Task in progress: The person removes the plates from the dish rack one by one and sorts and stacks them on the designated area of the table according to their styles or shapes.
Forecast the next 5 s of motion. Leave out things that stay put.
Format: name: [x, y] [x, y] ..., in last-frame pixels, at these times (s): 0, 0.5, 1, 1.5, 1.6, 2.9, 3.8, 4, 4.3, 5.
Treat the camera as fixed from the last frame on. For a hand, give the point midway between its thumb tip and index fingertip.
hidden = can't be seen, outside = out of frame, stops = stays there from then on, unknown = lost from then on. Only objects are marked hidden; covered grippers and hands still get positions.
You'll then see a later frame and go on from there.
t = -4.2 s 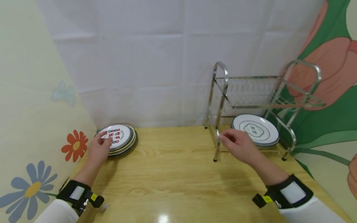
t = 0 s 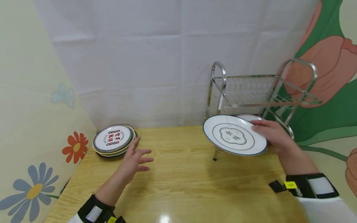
white plate with blue rim and flower outline: hidden [190, 141] [178, 144] [179, 142] [179, 140] [167, 135] [164, 138] stops
left hand: [150, 142] [165, 137] [164, 140] [162, 137] [161, 136] [158, 136] [156, 141] [155, 143] stops

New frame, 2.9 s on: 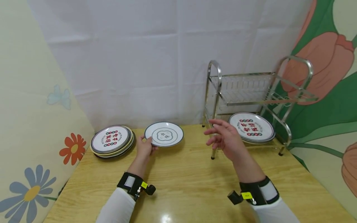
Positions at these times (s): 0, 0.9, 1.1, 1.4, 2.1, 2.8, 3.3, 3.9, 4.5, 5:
left hand: [155, 136] [154, 141] [153, 143] [152, 143] [153, 144] [149, 136] [145, 146] [145, 150] stops
right hand: [218, 123] [220, 122] [221, 122] [222, 122] [224, 121] [242, 118] [268, 118] [279, 129] [281, 132] [280, 134]

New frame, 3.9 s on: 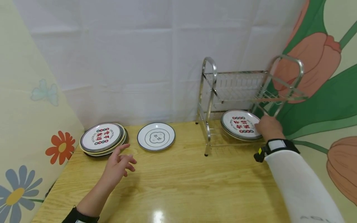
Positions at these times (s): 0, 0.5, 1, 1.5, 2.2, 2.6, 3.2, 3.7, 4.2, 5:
white plate with red characters: [242, 124] [243, 124] [242, 124] [244, 124] [247, 120] [238, 129] [197, 139] [173, 149] [171, 149] [162, 132]
left hand: [138, 149] [139, 149] [140, 148] [139, 148] [137, 147] [140, 149] [153, 149] [154, 146] [154, 148] [150, 136]
right hand: [270, 126] [272, 129] [271, 132] [277, 124] [276, 117] [259, 120] [218, 124] [198, 134] [197, 134] [213, 125]

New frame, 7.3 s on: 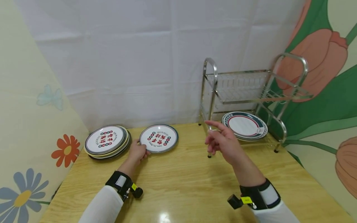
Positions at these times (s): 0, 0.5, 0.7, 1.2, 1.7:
right hand: [214, 126] [215, 126] [217, 125] [246, 123] [264, 115]

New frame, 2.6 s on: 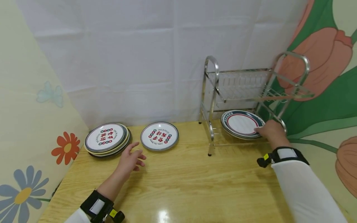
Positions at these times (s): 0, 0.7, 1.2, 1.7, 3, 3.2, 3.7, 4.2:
plate with teal rim and red ring: [243, 123] [242, 123] [244, 123] [246, 122] [234, 132] [217, 134] [179, 138] [170, 140]
left hand: [147, 146] [147, 146] [147, 146] [147, 147] [150, 145] [156, 142] [162, 134] [158, 137]
right hand: [269, 131] [265, 133] [268, 132] [274, 124] [256, 125] [238, 124] [203, 127] [195, 130]

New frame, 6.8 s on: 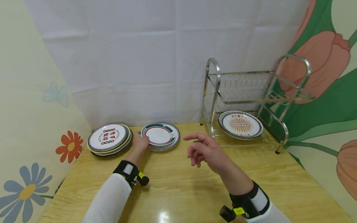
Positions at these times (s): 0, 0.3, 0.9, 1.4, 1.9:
right hand: [194, 142] [194, 143] [193, 143] [207, 134] [247, 119]

